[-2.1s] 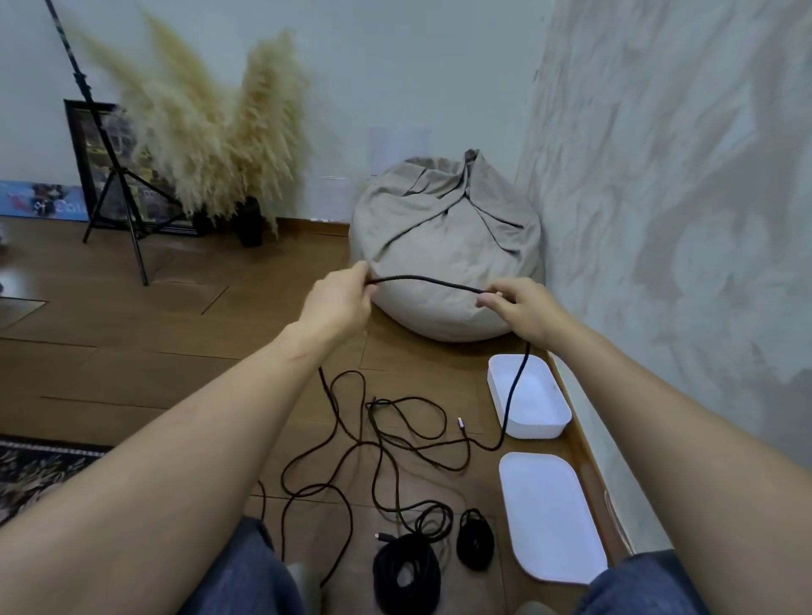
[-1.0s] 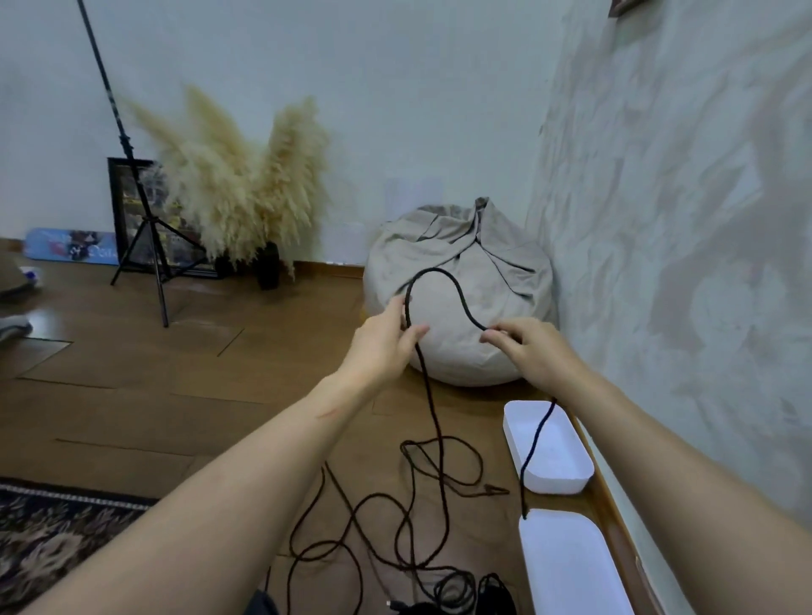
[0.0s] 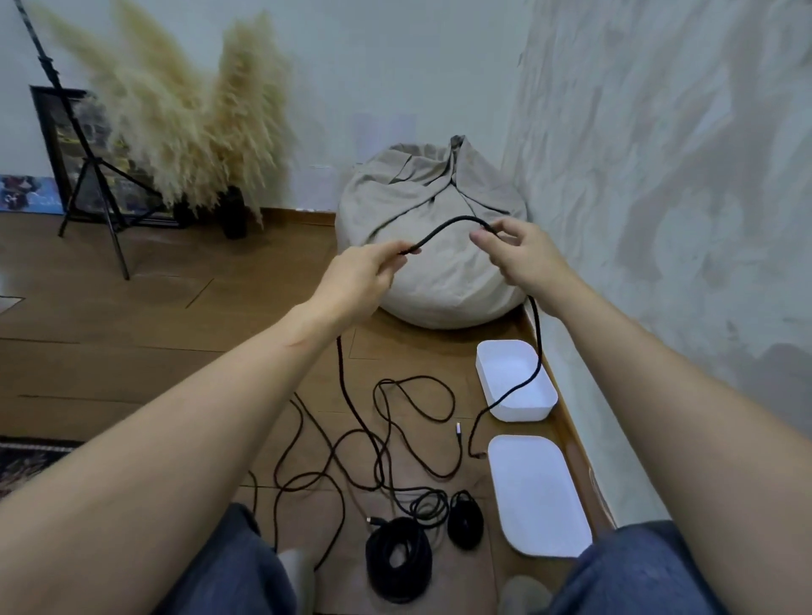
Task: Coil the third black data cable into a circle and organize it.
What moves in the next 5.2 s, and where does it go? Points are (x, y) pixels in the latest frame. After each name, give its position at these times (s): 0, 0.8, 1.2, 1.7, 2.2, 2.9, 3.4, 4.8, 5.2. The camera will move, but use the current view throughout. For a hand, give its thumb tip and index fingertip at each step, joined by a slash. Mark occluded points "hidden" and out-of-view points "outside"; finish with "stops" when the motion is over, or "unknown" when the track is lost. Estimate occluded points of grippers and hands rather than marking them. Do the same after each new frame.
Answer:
long black data cable: (444, 224) (439, 268) (432, 250) (430, 264) (431, 265) (432, 258) (427, 248) (426, 261) (426, 245)
left hand: (402, 253)/(416, 245) (415, 270)/(410, 284) (396, 256)/(389, 271) (372, 262)/(370, 272) (418, 263)/(411, 275) (395, 259)/(393, 272) (415, 248)/(411, 259) (365, 252)/(359, 266) (360, 241)/(355, 253)
right hand: (471, 229)/(476, 243) (468, 263)/(470, 284) (475, 253)/(473, 269) (492, 267)/(493, 280) (443, 270)/(440, 273) (467, 265)/(468, 264) (438, 258)/(435, 266) (489, 270)/(487, 275) (493, 256)/(488, 259)

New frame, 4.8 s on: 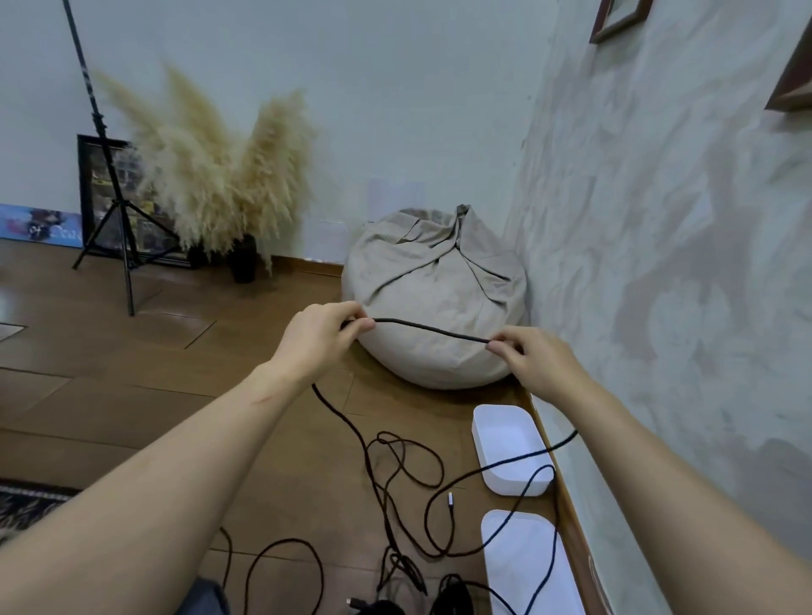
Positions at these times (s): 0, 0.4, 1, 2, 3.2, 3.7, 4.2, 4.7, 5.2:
long black data cable: (429, 328) (430, 314) (433, 322) (441, 327) (430, 348) (435, 347) (434, 358) (434, 355) (430, 364)
left hand: (372, 316)/(364, 329) (367, 306)/(362, 316) (422, 321)/(412, 331) (401, 330)/(394, 347) (421, 355)/(400, 363) (418, 353)/(411, 351) (432, 361)/(422, 360) (430, 368)/(421, 355) (410, 355)/(425, 351)
right hand: (489, 341)/(487, 345) (493, 328)/(489, 331) (438, 332)/(441, 339) (488, 325)/(485, 335) (456, 333)/(452, 345) (452, 340)/(456, 348) (442, 345)/(441, 352) (456, 338)/(454, 345) (453, 347)/(448, 352)

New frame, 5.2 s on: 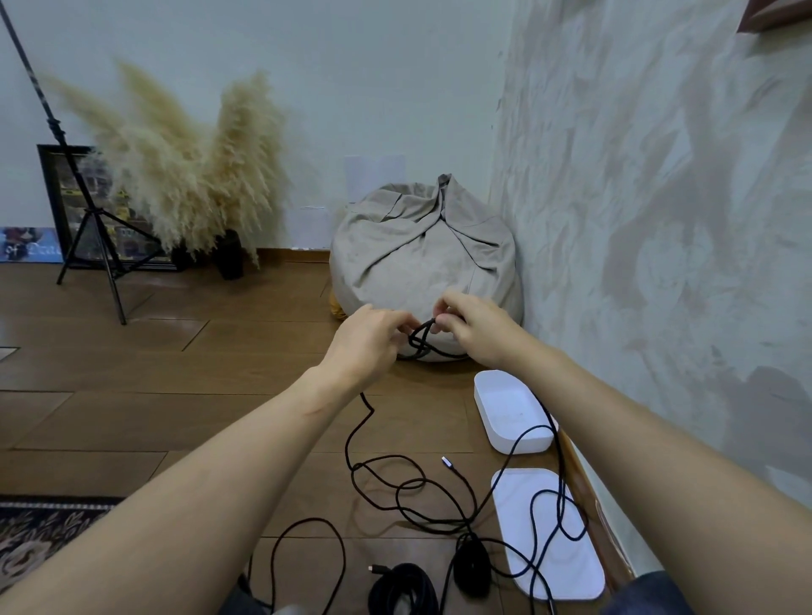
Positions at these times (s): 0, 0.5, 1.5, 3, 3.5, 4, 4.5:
long black data cable: (421, 335) (423, 337) (423, 339) (424, 331) (427, 337) (411, 321) (415, 330)
left hand: (400, 329)/(415, 324) (410, 336)/(414, 328) (415, 330)/(403, 337) (403, 341)/(429, 335) (416, 330)/(411, 343) (366, 367)/(365, 370) (381, 327)/(386, 341)
right hand: (441, 315)/(437, 321) (429, 332)/(434, 340) (426, 346)/(432, 342) (435, 346)/(424, 344) (440, 342)/(431, 354) (456, 314)/(443, 329) (460, 350)/(450, 339)

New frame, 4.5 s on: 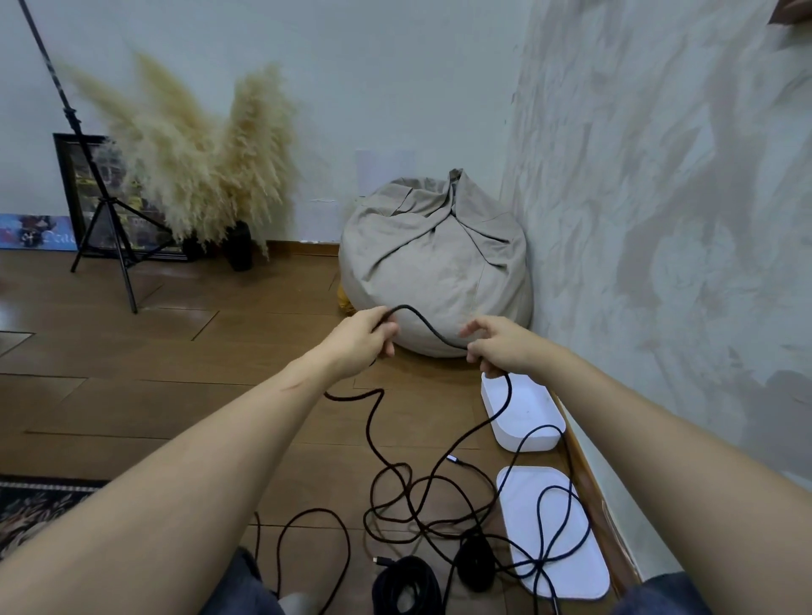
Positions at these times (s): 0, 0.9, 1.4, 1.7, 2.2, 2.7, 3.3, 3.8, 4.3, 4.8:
long black data cable: (426, 325) (425, 331) (442, 320) (442, 313) (442, 273) (446, 303) (441, 321) (445, 291) (431, 302) (436, 311)
left hand: (392, 320)/(397, 334) (401, 313)/(388, 329) (426, 302)/(423, 323) (405, 305)/(395, 329) (400, 289)/(387, 308) (421, 312)/(418, 321) (421, 320)/(411, 341) (433, 283)/(426, 309) (413, 300)/(404, 320) (396, 308)/(392, 325)
right hand: (471, 346)/(461, 335) (430, 343)/(441, 352) (438, 343)/(444, 355) (482, 323)/(478, 329) (476, 312)/(479, 307) (465, 309)/(471, 312) (455, 333)/(457, 331) (452, 300)/(450, 303) (448, 306)/(447, 320) (477, 312)/(476, 323)

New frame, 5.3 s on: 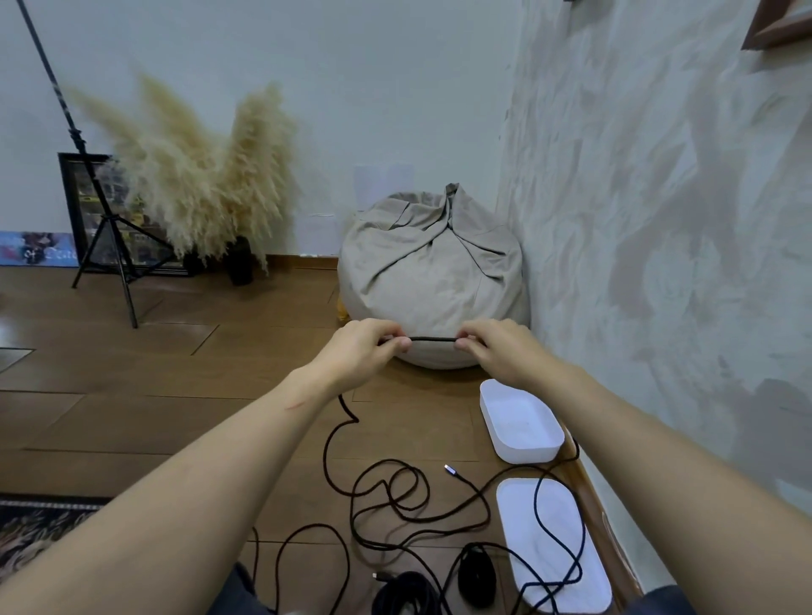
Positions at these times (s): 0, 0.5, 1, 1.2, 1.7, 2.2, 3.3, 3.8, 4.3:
left hand: (408, 337)/(403, 351) (419, 339)/(417, 350) (414, 331)/(407, 348) (406, 330)/(399, 347) (424, 338)/(408, 356) (409, 326)/(392, 349) (411, 323)/(400, 342) (409, 328)/(393, 347) (371, 324)/(361, 341)
right hand: (457, 337)/(457, 345) (444, 339)/(439, 341) (468, 327)/(468, 340) (465, 333)/(462, 336) (454, 342)/(455, 352) (463, 327)/(463, 337) (457, 343)/(458, 344) (464, 330)/(466, 344) (488, 337)/(496, 354)

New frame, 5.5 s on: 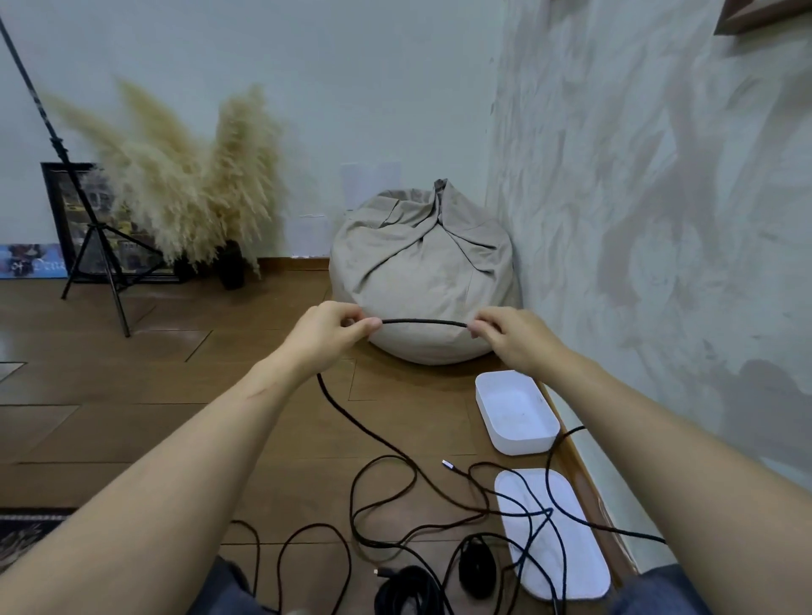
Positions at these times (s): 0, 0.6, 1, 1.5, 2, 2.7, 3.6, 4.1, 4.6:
long black data cable: (425, 321) (422, 332) (427, 339) (428, 323) (431, 307) (422, 308) (422, 314) (420, 309) (427, 320)
left hand: (381, 318)/(365, 340) (413, 328)/(397, 351) (420, 334)/(402, 356) (419, 322)/(408, 341) (380, 306)/(372, 329) (391, 308)/(380, 327) (386, 310)/(371, 326) (376, 316)/(361, 335) (385, 320)/(378, 338)
right hand: (470, 323)/(475, 337) (428, 331)/(431, 340) (434, 335)/(440, 348) (438, 325)/(444, 338) (485, 304)/(481, 311) (453, 313)/(456, 326) (461, 315)/(459, 325) (471, 315)/(472, 329) (473, 317)/(477, 329)

